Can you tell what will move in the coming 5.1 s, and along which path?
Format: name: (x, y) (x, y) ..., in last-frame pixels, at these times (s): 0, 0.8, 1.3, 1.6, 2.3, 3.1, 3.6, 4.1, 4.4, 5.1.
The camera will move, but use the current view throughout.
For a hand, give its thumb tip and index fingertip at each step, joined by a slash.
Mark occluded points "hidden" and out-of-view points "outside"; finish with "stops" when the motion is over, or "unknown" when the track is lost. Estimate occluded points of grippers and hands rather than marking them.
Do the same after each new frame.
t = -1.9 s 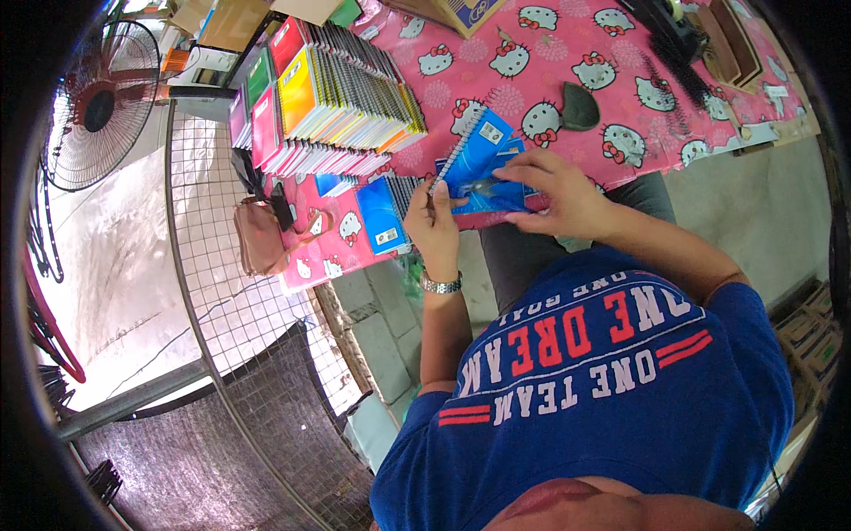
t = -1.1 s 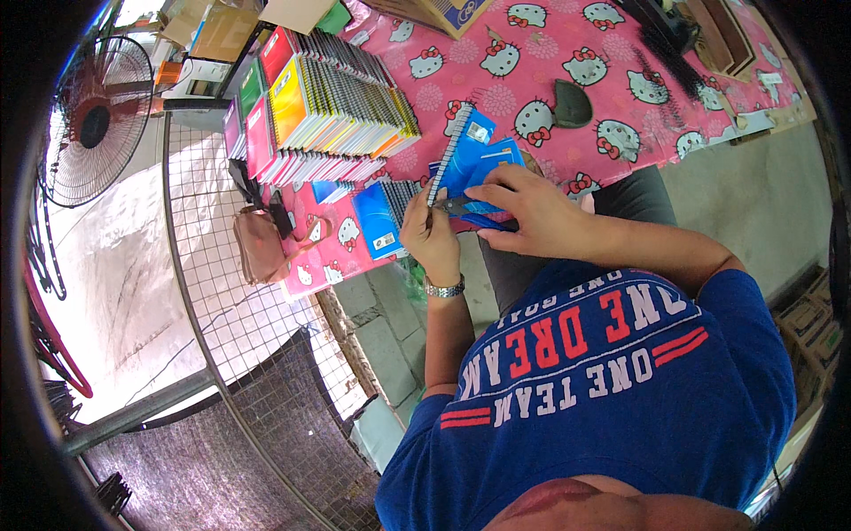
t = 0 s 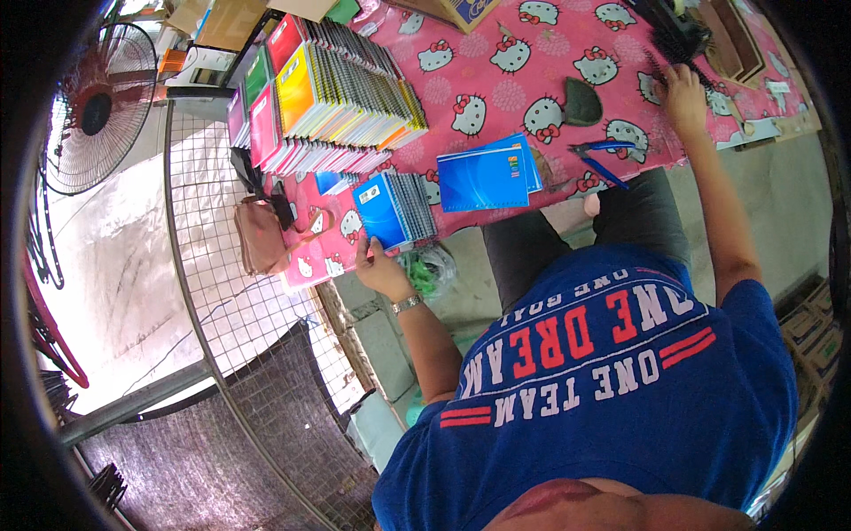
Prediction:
dark green rubber pad: (581, 102) (581, 102) (581, 102) (581, 102) (581, 102) (545, 128) (542, 147) (521, 145) (507, 149) (540, 92)
blue notebook: (481, 179) (486, 163) (500, 157) (500, 156) (498, 161) (492, 168) stops
black spiral binding coil: hidden (599, 106) (551, 153) (550, 155) (544, 166) (547, 178) (551, 177) (534, 166) (519, 163) (495, 161)
left hand: (373, 239)/(361, 236) (488, 188)/(492, 167) (519, 161)/(498, 156) (520, 161)/(500, 155) (514, 173)/(500, 155) (505, 180)/(486, 163) (506, 181)/(488, 163) (473, 177)/(458, 164) stops
right hand: (659, 79)/(669, 72) (589, 102)/(578, 85) (534, 153)/(518, 141) (527, 149)/(512, 143) (541, 171)/(515, 145) (558, 142)/(530, 125) (557, 167)/(517, 156) (529, 150)/(492, 141) (521, 153)/(483, 145) (550, 110)/(537, 86)

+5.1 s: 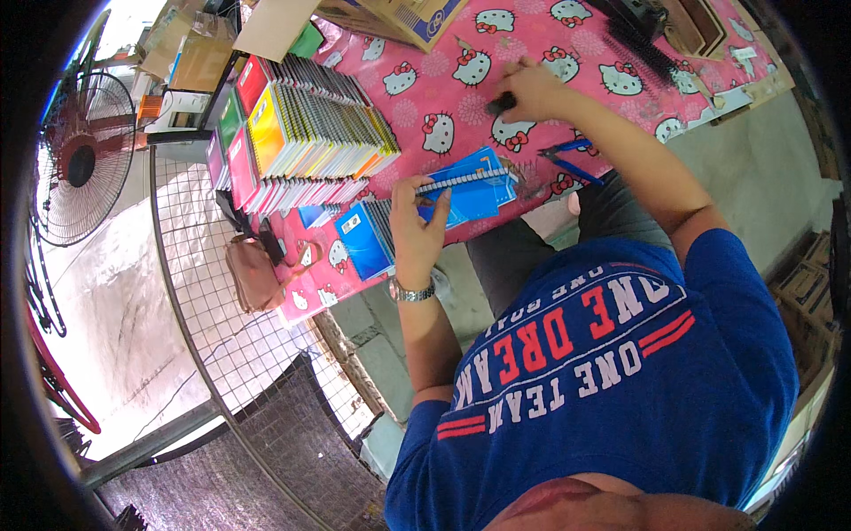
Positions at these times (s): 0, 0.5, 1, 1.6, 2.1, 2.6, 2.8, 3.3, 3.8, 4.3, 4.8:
blue-handled cutting pliers: (565, 155) (568, 157) (471, 211) (455, 217) (561, 164) (573, 167) stops
dark green rubber pad: (503, 102) (535, 90) stops
blue notebook: (460, 183) (463, 162) (463, 162) (460, 160) (342, 246) (365, 235) (362, 238) stops
blue notebook: (472, 202) (472, 202) (472, 202) (472, 202) (472, 202) (472, 202) (472, 202) (452, 192) (469, 168) (473, 165) (480, 167)
black spiral binding coil: (465, 178) (453, 151) (452, 151) (445, 155) (342, 239) hidden hidden hidden hidden hidden hidden
black spiral binding coil: hidden hidden hidden hidden hidden hidden hidden (586, 80) (520, 155) (520, 162) (516, 166)
left hand: (445, 192)/(427, 180) (432, 190)/(419, 179) (433, 194)/(422, 184) (429, 204)/(424, 190) (316, 239)/(315, 229) (364, 238)/(343, 221) (361, 241)/(343, 224) (473, 223)/(469, 204) (467, 182)/(462, 166) (473, 178)/(467, 163) (484, 183)/(480, 162)
right hand: (516, 118)/(500, 95) (578, 176)/(570, 145) (497, 234)/(477, 189) (472, 232)/(460, 202) (570, 179)/(554, 148) (625, 62)/(630, 47) (638, 56)/(638, 43) (578, 76)/(559, 52) (508, 163)/(486, 147) (512, 168)/(487, 157) (517, 171)/(499, 153)

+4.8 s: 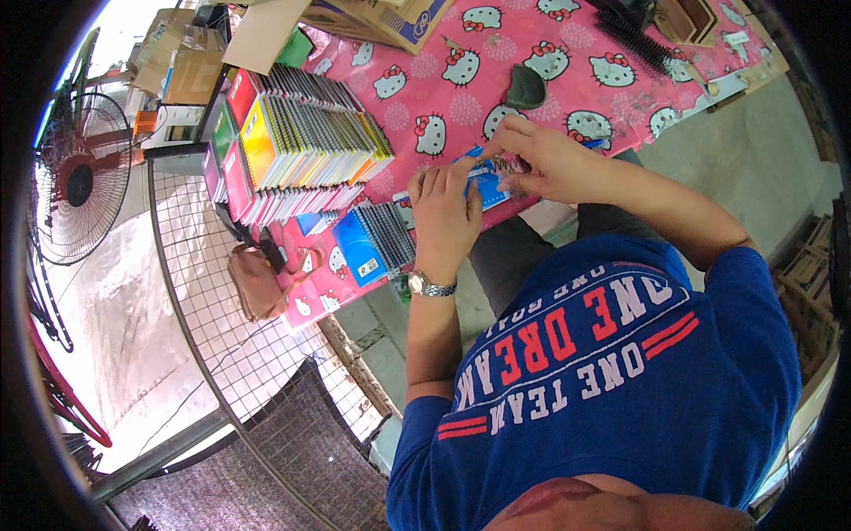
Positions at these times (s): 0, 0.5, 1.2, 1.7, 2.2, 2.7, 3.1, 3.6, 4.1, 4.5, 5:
blue-handled cutting pliers: (593, 145) (593, 145) (593, 145) (593, 145) (593, 145) (593, 145) (545, 174) (436, 217) (540, 152) (580, 142) (580, 142)
dark green rubber pad: (525, 88) (521, 98) (494, 147) (471, 152) (459, 158) (520, 95) stops
blue notebook: (455, 177) (458, 178) (457, 184) (457, 182) (457, 183) (458, 169) (451, 161) (453, 158) (344, 249) (358, 247) (355, 249)
black spiral binding coil: (505, 166) (523, 167) (516, 178) (494, 172) (477, 176) (448, 162) (439, 150) (441, 148) (365, 239) (374, 239) hidden
left hand: (476, 185)/(470, 164) (487, 187)/(478, 171) (476, 194)/(456, 177) (443, 195)/(428, 183) (446, 194)/(428, 180) (430, 191)/(419, 180) (424, 193)/(415, 181) (424, 202)/(415, 188) (338, 281)/(334, 272) (358, 278)/(348, 272) (461, 222)/(449, 205)
right hand: (507, 171)/(488, 154) (520, 115)/(513, 95) (513, 167)/(485, 154) (496, 166)/(466, 152) (482, 167)/(450, 159) (547, 128)/(529, 86) (555, 193)/(534, 152) (467, 225)/(440, 191) (555, 166)/(545, 133) (617, 47)/(623, 33) (611, 39)/(606, 22)

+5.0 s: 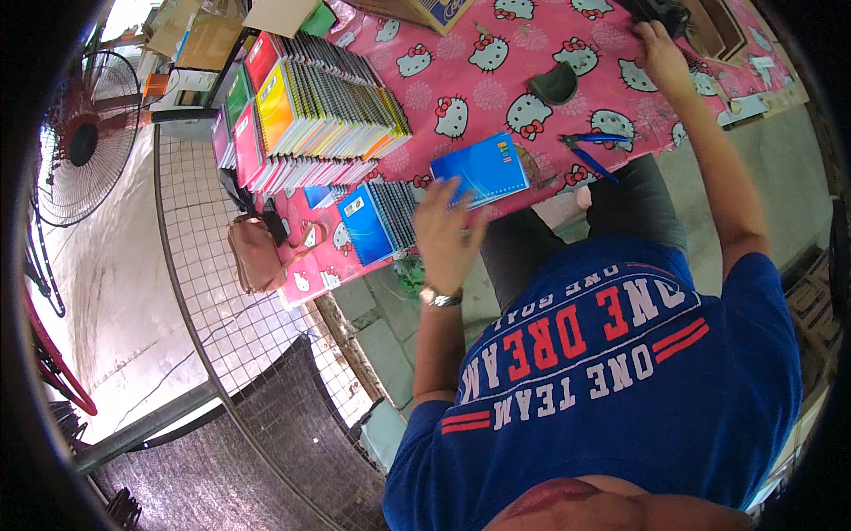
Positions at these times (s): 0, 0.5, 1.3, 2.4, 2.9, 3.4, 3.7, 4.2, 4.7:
black spiral binding coil: hidden (558, 138) (537, 161) (522, 169) (544, 171) (514, 166) (499, 171) (499, 172) (496, 160)
left hand: (477, 207)/(467, 189) (468, 182)/(465, 162) (488, 180)/(489, 161) (499, 183)/(494, 164) (501, 188)/(493, 171) (493, 178)/(485, 162) (492, 178)/(479, 158) (496, 177)/(482, 157) (494, 166)/(481, 145)
right hand: (640, 44)/(637, 27) (536, 142)/(520, 119) (534, 160)/(506, 153) (526, 178)/(504, 149) (522, 144)/(523, 140) (519, 177)/(503, 160) (513, 178)/(501, 162) (512, 179)/(502, 161) (514, 167)/(502, 152)

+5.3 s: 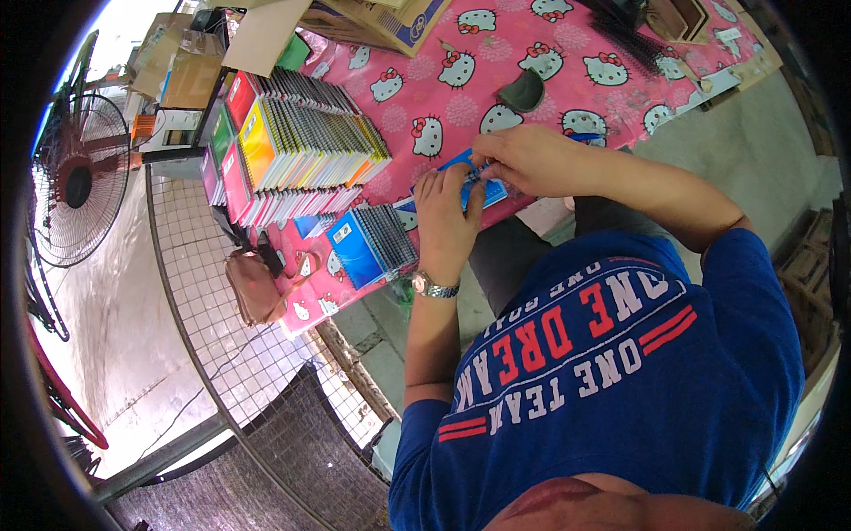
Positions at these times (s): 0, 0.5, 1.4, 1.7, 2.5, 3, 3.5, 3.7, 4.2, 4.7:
dark green rubber pad: (520, 92) (520, 92) (520, 92) (520, 92) (520, 92) (496, 157) (475, 160) (469, 159) (449, 167) (444, 168)
black spiral binding coil: (479, 173) (477, 179) (479, 182) (479, 185) (516, 173) (515, 186) (501, 173) (495, 170) (480, 177) (468, 180)
left hand: (478, 186)/(467, 170) (471, 188)/(456, 175) (477, 193)/(467, 177) (475, 192)/(467, 176) (471, 197)/(459, 183) (476, 198)/(461, 186) (449, 200)/(434, 186) stops
right hand: (491, 176)/(478, 158) (482, 188)/(473, 169) (495, 191)/(485, 170) (494, 188)/(479, 170) (487, 125)/(486, 111) (504, 172)/(484, 169) (489, 168)/(464, 162) (485, 172)/(463, 164) (465, 160)/(439, 162) (463, 166)/(441, 160)

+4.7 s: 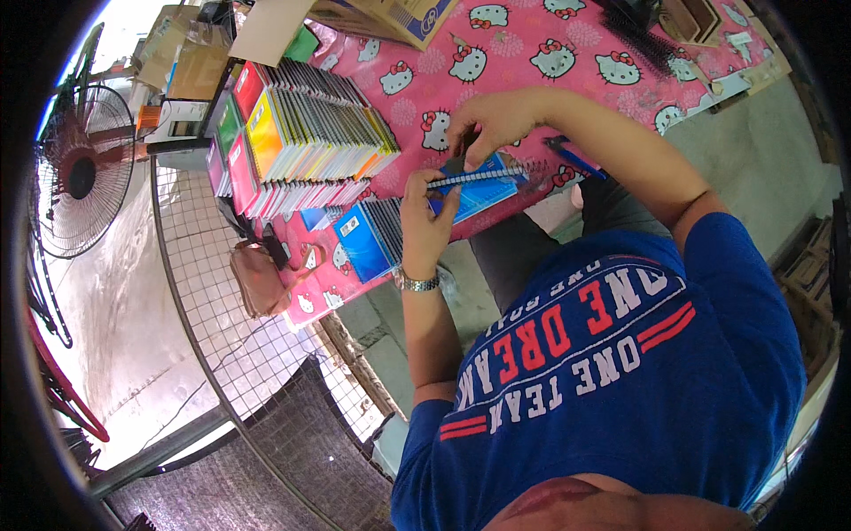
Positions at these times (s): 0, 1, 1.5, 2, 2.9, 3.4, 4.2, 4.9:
blue-handled cutting pliers: (566, 151) (491, 198) (453, 207) (543, 160) (574, 155) stops
dark green rubber pad: (456, 162) (533, 83) stops
blue notebook: (472, 179) (464, 163) (463, 162) (362, 223) (360, 243) stops
blue notebook: (484, 195) (484, 195) (484, 195) (484, 195) (484, 195) (465, 180) (465, 172) (462, 184)
black spiral binding coil: (479, 175) (452, 151) (452, 149) (368, 221) hidden hidden hidden hidden
black spiral binding coil: hidden hidden hidden hidden hidden (578, 98) (522, 163) (528, 182)
left hand: (455, 189)/(441, 177) (430, 188)/(422, 182) (428, 197)/(425, 189) (329, 239)/(329, 225) (363, 239)/(343, 223) (494, 207)/(488, 188) (470, 187)/(459, 173) (490, 196)/(477, 181)
right hand: (475, 160)/(452, 154) (515, 218)/(492, 174) (472, 226)/(454, 193) (549, 182)/(530, 146) (636, 39)/(634, 30) (559, 86)/(550, 68) (507, 161)/(487, 152) (498, 159)/(488, 138)

